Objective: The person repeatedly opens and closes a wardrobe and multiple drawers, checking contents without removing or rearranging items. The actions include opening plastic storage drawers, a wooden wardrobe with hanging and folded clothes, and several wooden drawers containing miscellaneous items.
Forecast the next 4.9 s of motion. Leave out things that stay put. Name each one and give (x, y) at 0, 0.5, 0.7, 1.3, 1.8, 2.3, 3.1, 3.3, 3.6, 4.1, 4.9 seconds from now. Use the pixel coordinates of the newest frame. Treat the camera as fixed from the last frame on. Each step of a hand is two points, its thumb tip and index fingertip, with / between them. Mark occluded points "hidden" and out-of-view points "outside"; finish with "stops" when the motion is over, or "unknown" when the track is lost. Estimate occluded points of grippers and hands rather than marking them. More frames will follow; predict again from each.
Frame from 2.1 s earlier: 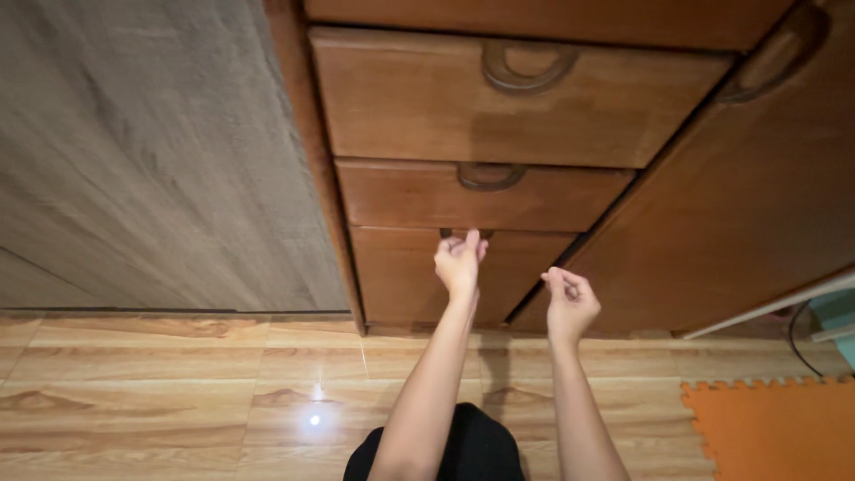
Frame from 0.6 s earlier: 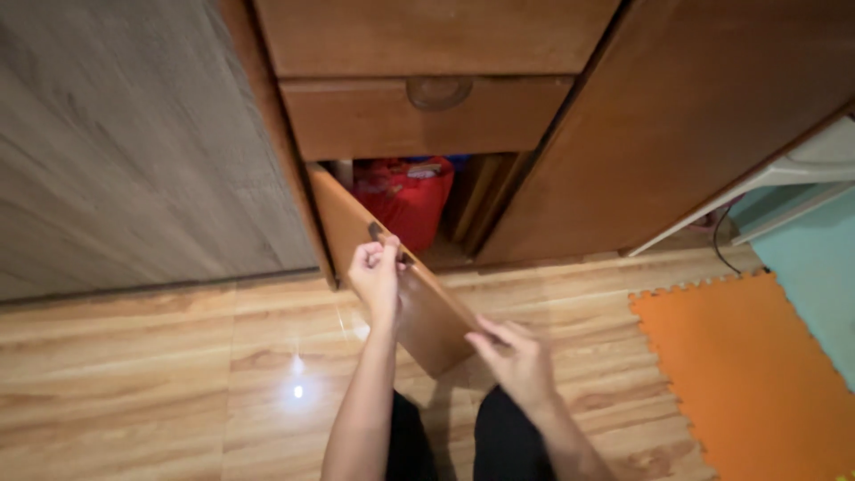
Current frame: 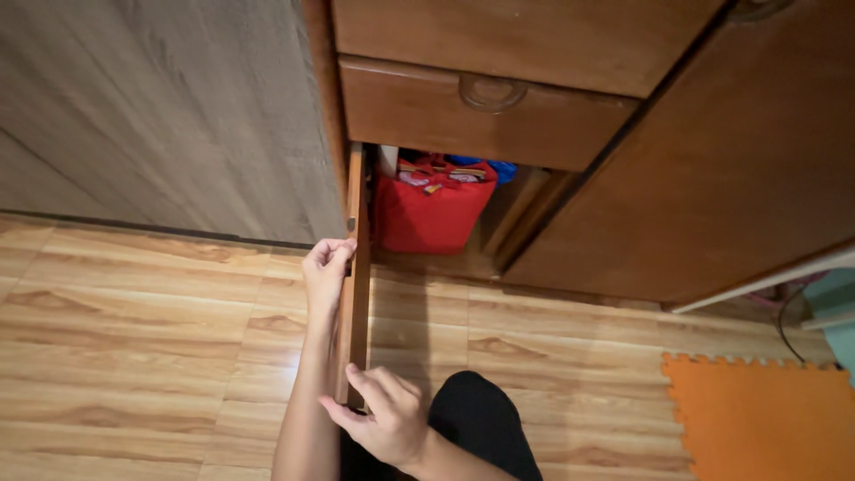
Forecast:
small wooden cabinet door: (357, 278) (398, 269) (425, 254) (444, 226) (439, 205) (425, 200) (429, 212) stops
tall wooden wardrobe door: (721, 147) (721, 147) (721, 147) (721, 147) (721, 147) (721, 147) (796, 85) (805, 87) outside outside outside
left hand: (349, 242)/(350, 246) (376, 230)/(375, 238) (404, 217)/(398, 225) (437, 173)/(427, 180) (440, 154)/(429, 161) (429, 148)/(419, 155) (425, 149)/(416, 158) (427, 150)/(418, 160) (430, 148)/(418, 157) (425, 139)/(414, 149) (419, 141)/(407, 153)
right hand: (328, 396)/(350, 367) (417, 371)/(433, 344) (486, 324)/(499, 311) (555, 221)/(558, 215) (554, 176)/(556, 174) (695, 50)/(707, 36) outside outside (767, 22)/(819, 22) outside outside

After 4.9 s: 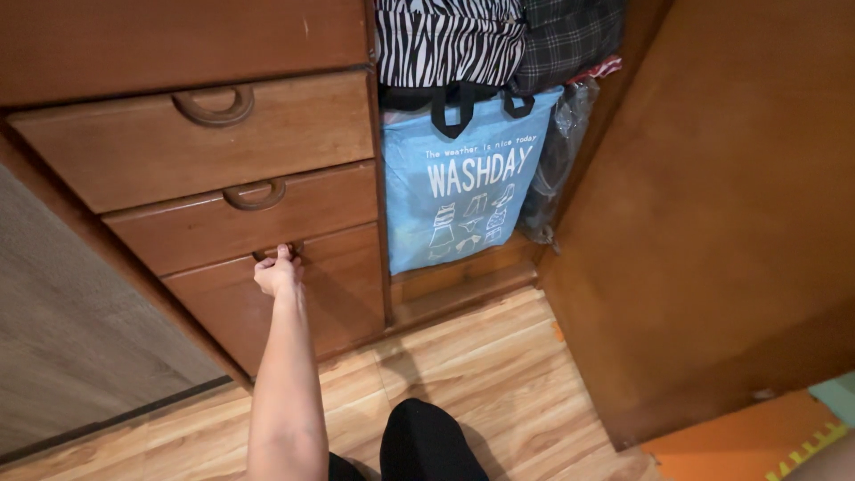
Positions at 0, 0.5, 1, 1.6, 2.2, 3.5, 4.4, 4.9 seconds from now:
small wooden cabinet door: (291, 310) (291, 310) (291, 310) (291, 310) (291, 310) (297, 300) (294, 322) (269, 369)
tall wooden wardrobe door: (721, 220) (719, 225) (670, 192) (523, 146) (478, 130) (456, 147) (412, 196) (412, 196)
left hand: (282, 245)/(275, 259) (283, 245)/(277, 259) (291, 241)/(282, 257) (304, 246)/(295, 259) (305, 249)/(302, 264) (306, 250)/(304, 263) (297, 278)/(294, 292) (260, 325)/(258, 334)
right hand: (839, 308)/outside (832, 312)/(852, 303) (769, 241)/(790, 231) (492, 131)/(510, 116) (420, 89)/(436, 76) (417, 88)/(429, 76) (434, 69)/(434, 70) (438, 86)/(441, 75)

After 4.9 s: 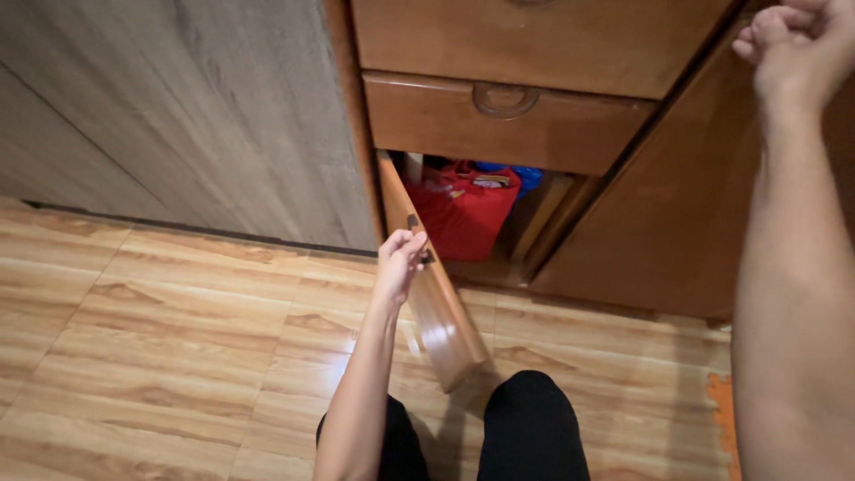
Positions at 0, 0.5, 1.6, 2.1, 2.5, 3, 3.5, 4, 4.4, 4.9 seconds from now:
small wooden cabinet door: (427, 283) (391, 284) (448, 269) (463, 242) (460, 233) stops
tall wooden wardrobe door: (701, 180) (701, 180) (701, 180) (701, 180) (701, 180) (701, 180) outside outside outside outside
left hand: (422, 234)/(417, 242) (383, 246)/(378, 250) (445, 225)/(439, 233) (468, 192)/(459, 201) (470, 178)/(462, 188) (469, 167)/(460, 177) (466, 168)/(458, 174) (472, 166)/(464, 173) (479, 165)/(472, 175) (478, 161)/(471, 172)
right hand: (771, 20)/(789, 3) (774, 15)/(792, 4) (761, 29)/(773, 14) (761, 6)/outside (755, 5)/outside outside outside outside outside outside

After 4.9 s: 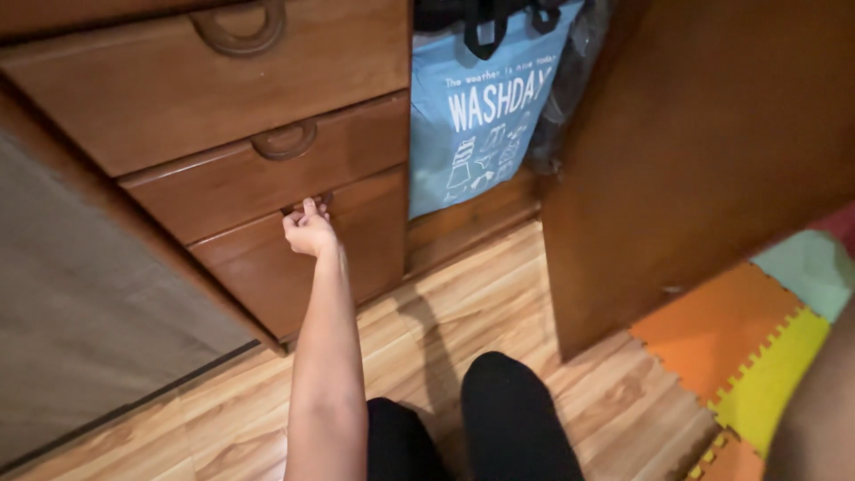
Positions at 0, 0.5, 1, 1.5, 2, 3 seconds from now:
tall wooden wardrobe door: (695, 154) (719, 178) (742, 159) (692, 156) stops
shallow wooden drawer: (470, 224) (470, 224) (470, 224) (470, 224) (506, 224) (544, 229)
left hand: (307, 200)/(306, 212) (321, 203)/(321, 215) (363, 165)/(343, 163) (437, 124)/(429, 97) (453, 131)/(446, 109) (474, 103)/(476, 60)
right hand: (839, 183)/(838, 175) (812, 215)/(811, 207) (769, 190)/(766, 182) (627, 191)/(622, 184) (509, 213)/(517, 216) (545, 232)/(548, 235)

